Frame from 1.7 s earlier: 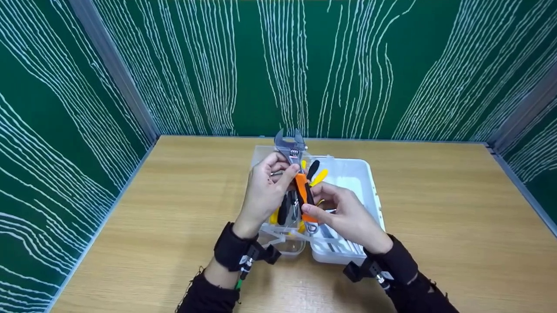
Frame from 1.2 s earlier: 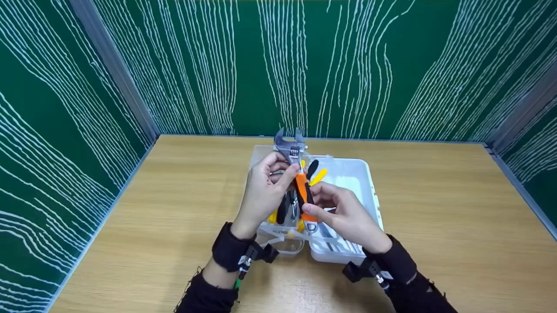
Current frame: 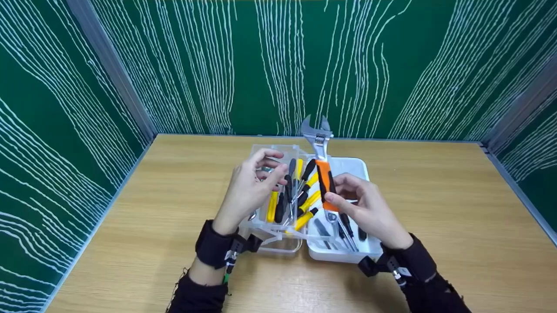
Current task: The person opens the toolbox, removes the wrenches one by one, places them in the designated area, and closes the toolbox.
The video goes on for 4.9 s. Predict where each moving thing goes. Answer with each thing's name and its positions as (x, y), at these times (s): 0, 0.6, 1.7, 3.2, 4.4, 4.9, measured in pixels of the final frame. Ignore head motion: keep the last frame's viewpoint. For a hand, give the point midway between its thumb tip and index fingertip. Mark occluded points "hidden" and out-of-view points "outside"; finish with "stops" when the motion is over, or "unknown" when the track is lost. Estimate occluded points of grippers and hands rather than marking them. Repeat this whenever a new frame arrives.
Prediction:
adjustable wrench with orange and black handle: (324, 170) (347, 172) (390, 181) (410, 198) (405, 208) (404, 209)
left hand: (297, 161) (290, 162) (287, 164) (283, 166) (276, 163) (274, 163)
right hand: (335, 192) (359, 192) (398, 198) (418, 211) (416, 219) (417, 222)

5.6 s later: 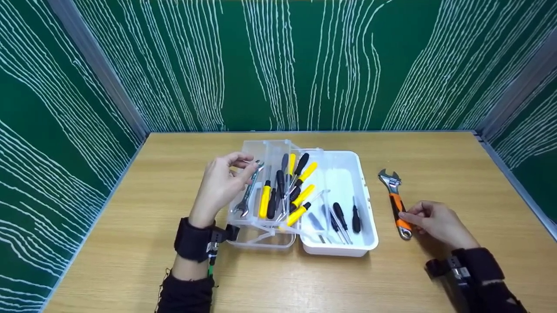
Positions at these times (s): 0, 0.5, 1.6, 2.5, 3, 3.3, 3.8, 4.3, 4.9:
right hand: (414, 213) (412, 201) (369, 189) (332, 193) (313, 195) (304, 196) stops

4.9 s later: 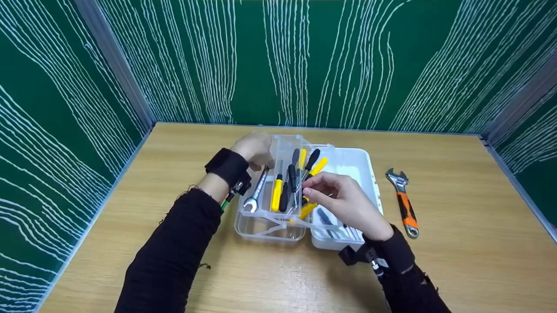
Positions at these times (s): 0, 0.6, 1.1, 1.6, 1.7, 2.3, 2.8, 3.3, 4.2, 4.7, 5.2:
silver open-ended wrench: (260, 182) (259, 182) (257, 179) (256, 172) (255, 170) (255, 163) (261, 165) (272, 169) (282, 168) (286, 168) (298, 165)
left hand: (282, 162) (282, 164) (277, 160) (275, 148) (273, 145) (269, 133) (271, 136) (277, 140) (287, 142) (288, 141) (281, 140)
right hand: (315, 190) (312, 190) (310, 189) (307, 188) (307, 188) (301, 181) (295, 180) (289, 181) (294, 180) (297, 178) (310, 176)

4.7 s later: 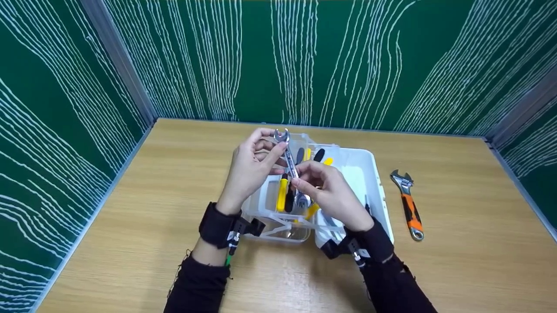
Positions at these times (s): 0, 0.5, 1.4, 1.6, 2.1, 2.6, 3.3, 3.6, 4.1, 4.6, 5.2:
silver open-ended wrench: (292, 168) (307, 164) (355, 160) (366, 160) (387, 163) (405, 166) (420, 174) (427, 177) (442, 186) (454, 193) (454, 199)
left hand: (295, 140) (288, 140) (283, 145) (283, 146) (282, 150) (279, 151) (274, 152) (269, 151) (266, 153) (263, 153) (260, 155)
right hand: (304, 179) (317, 176) (356, 174) (364, 176) (381, 178) (395, 180) (410, 184) (416, 186) (429, 191) (440, 199) (442, 204)

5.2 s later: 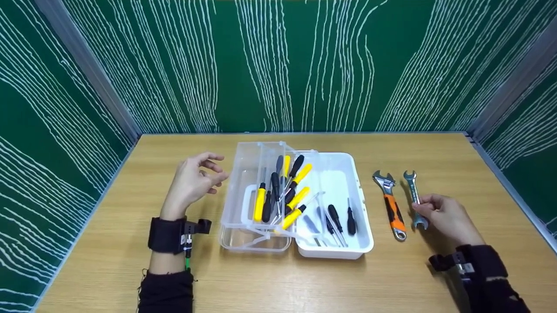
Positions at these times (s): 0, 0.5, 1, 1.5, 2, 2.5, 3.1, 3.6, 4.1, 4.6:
silver open-ended wrench: (415, 200) (412, 203) (411, 205) (409, 205) (409, 205) (404, 196) stops
left hand: (237, 167) (238, 168) (240, 168) (241, 166) (239, 168) (233, 171) (237, 192) (236, 208) (244, 215) (244, 214)
right hand: (424, 202) (424, 206) (425, 209) (425, 212) (425, 213) (427, 207) (385, 190) (366, 184) stops

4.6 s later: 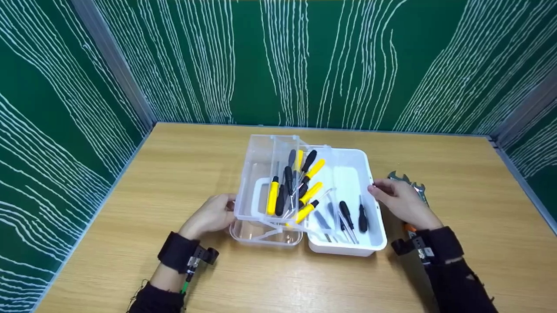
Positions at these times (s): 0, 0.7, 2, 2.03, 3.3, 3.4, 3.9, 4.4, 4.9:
white plastic toolbox with clear lid and trays: (309, 195) (309, 194) (311, 192) (311, 192) (321, 188) (323, 189) stops
left hand: (255, 207) (255, 201) (258, 178) (258, 178) (287, 170) (294, 170) (313, 184) (320, 187) (339, 191)

